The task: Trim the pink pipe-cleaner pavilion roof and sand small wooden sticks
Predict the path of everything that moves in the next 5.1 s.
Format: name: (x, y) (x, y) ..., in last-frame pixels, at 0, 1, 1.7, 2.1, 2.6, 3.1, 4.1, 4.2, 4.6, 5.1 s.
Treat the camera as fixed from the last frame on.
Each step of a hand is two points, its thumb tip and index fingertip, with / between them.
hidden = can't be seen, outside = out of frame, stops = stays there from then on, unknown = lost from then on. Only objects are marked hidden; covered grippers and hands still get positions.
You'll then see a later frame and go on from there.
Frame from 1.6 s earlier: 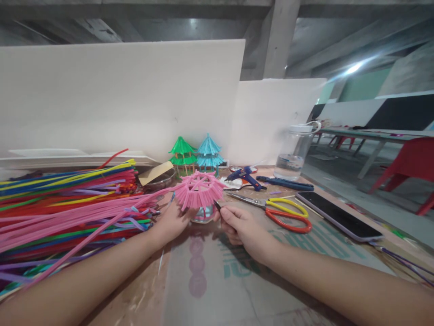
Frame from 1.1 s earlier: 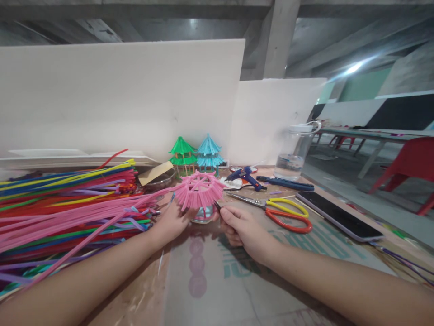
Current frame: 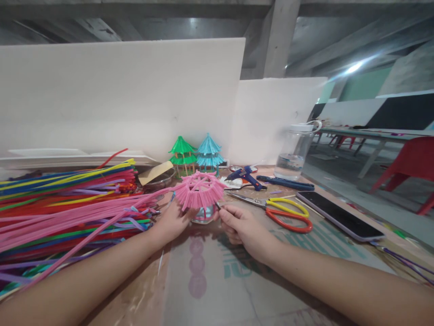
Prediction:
right hand: (216, 210)/(216, 220) (218, 206)/(223, 219) stops

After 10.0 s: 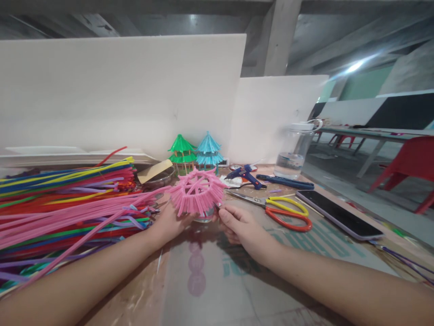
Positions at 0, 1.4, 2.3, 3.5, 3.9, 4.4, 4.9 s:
small metal thread snips: (218, 207) (218, 209) (219, 208) (203, 240) (202, 239) (201, 242) (199, 247)
left hand: (200, 209)/(200, 201) (202, 210)/(202, 199) (202, 210)/(202, 196) (189, 201)/(195, 198) (188, 204)/(191, 197) (188, 203)/(190, 203) (186, 201)/(191, 200)
right hand: (215, 209)/(216, 222) (213, 209)/(215, 222) (215, 209)/(218, 221) (202, 250)/(199, 244) (201, 249)/(198, 240) (201, 253)/(197, 242) (200, 258)/(194, 248)

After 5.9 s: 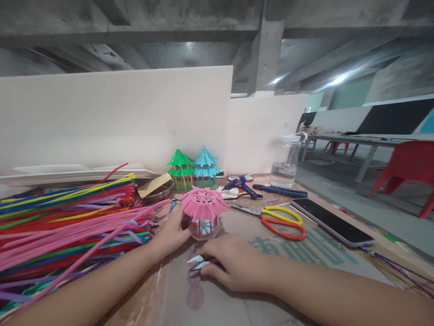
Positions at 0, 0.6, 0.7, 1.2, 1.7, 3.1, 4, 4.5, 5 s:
pink pipe-cleaner pavilion: (204, 210) (201, 202) stops
small metal thread snips: (199, 263) (198, 264) (198, 265) (197, 266) (211, 244) (222, 225) stops
left hand: (197, 220)/(199, 211) (193, 219)/(193, 218) (193, 220)/(194, 216) (191, 220)/(193, 219) (190, 221)/(192, 222) (162, 188)/(159, 183) unknown
right hand: (200, 273)/(195, 264) (200, 273)/(197, 265) (201, 274)/(197, 265) (199, 276)/(194, 266) (212, 251)/(210, 242) (219, 234)/(213, 230) (219, 233)/(213, 230) (222, 230)/(216, 224) (239, 224)/(234, 222)

